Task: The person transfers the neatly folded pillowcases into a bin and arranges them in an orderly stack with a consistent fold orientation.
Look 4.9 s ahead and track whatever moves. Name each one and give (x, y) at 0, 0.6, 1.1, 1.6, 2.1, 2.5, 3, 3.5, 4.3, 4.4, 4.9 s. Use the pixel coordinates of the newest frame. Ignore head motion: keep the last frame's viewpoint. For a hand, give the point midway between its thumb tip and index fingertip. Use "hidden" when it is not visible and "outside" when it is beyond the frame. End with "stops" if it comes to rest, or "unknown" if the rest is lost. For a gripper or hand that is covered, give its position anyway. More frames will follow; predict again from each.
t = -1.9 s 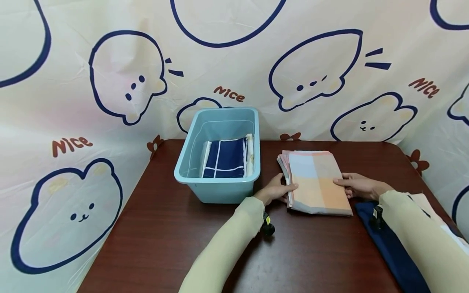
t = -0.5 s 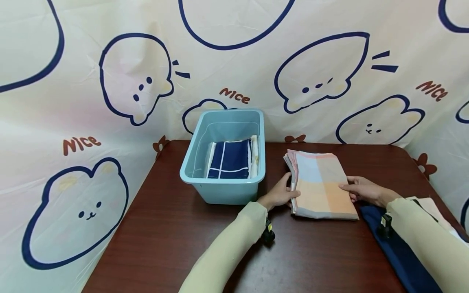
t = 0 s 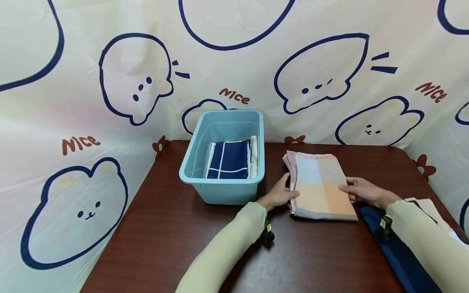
pastel plaid folded pillowcase: (319, 185) (319, 186) (321, 184) (325, 183) (328, 182) (330, 180) (331, 176) (330, 170) (319, 161) (317, 161) (306, 157)
left hand: (290, 181) (289, 182) (290, 180) (293, 179) (297, 178) (298, 177) (298, 172) (296, 165) (284, 155) (282, 153) (271, 151)
right hand: (332, 184) (332, 184) (335, 182) (338, 181) (343, 179) (345, 177) (346, 170) (346, 165) (336, 156) (335, 156) (324, 153)

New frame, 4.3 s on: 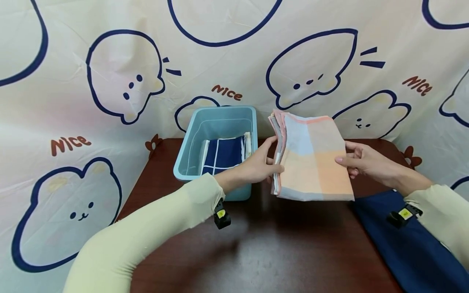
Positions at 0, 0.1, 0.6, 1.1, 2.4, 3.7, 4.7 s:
pastel plaid folded pillowcase: (311, 156) (309, 156) (298, 153) (286, 150) (260, 143) (239, 137) (222, 136)
left hand: (277, 150) (275, 149) (264, 147) (253, 145) (228, 138) (207, 133) (193, 131)
right hand: (328, 150) (326, 150) (315, 148) (304, 145) (280, 134) (258, 130) (240, 130)

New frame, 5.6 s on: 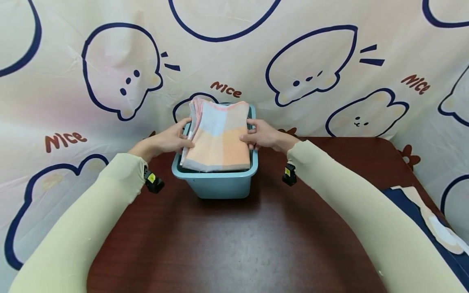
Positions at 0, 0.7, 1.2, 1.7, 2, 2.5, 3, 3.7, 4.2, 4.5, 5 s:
pastel plaid folded pillowcase: (217, 135) (220, 139) (219, 140) (221, 141) (221, 142) (229, 154) stops
left hand: (191, 130) (193, 134) (194, 136) (195, 137) (194, 137) (197, 144) (197, 141) (201, 136) (214, 140) (217, 147) (224, 154)
right hand: (234, 130) (235, 130) (235, 131) (236, 131) (236, 131) (233, 135) (233, 135) (236, 135) (243, 136) (247, 139) (255, 142)

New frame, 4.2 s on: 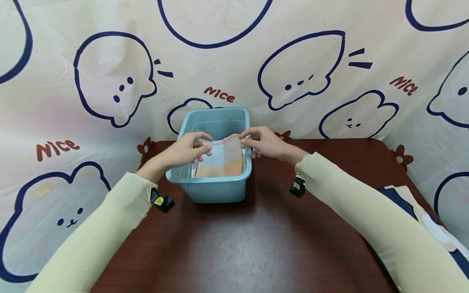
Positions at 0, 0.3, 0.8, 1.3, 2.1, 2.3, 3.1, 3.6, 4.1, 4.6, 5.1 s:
left hand: (207, 145) (211, 151) (218, 158) (226, 162) (246, 166) (251, 169) (271, 174) (283, 180) (287, 186) (285, 192) (283, 193)
right hand: (236, 140) (240, 143) (248, 145) (257, 151) (274, 156) (279, 157) (294, 162) (301, 165) (308, 170) (313, 175) (327, 177)

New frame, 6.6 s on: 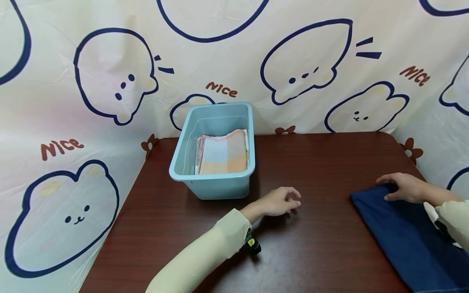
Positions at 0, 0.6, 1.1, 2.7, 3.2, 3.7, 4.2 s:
navy folded pillowcase with cream patch: (408, 233) (408, 232) (403, 228) (383, 220) (383, 220) (382, 220) (374, 222)
left hand: (296, 201) (295, 204) (298, 204) (313, 209) (321, 209) (323, 211) (331, 206)
right hand: (376, 191) (378, 193) (370, 191) (365, 164) unknown

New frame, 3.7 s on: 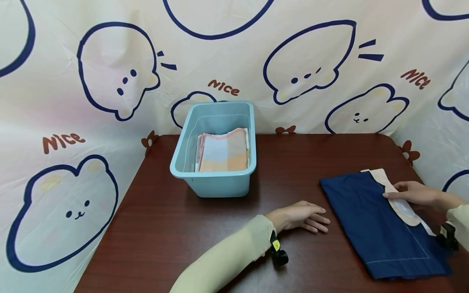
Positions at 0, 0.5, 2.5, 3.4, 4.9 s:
navy folded pillowcase with cream patch: (380, 221) (373, 222) (351, 216) (351, 217) (342, 211)
left hand: (322, 211) (330, 206) (309, 197) (309, 198) (300, 194)
right hand: (383, 196) (377, 203) (370, 205) unknown

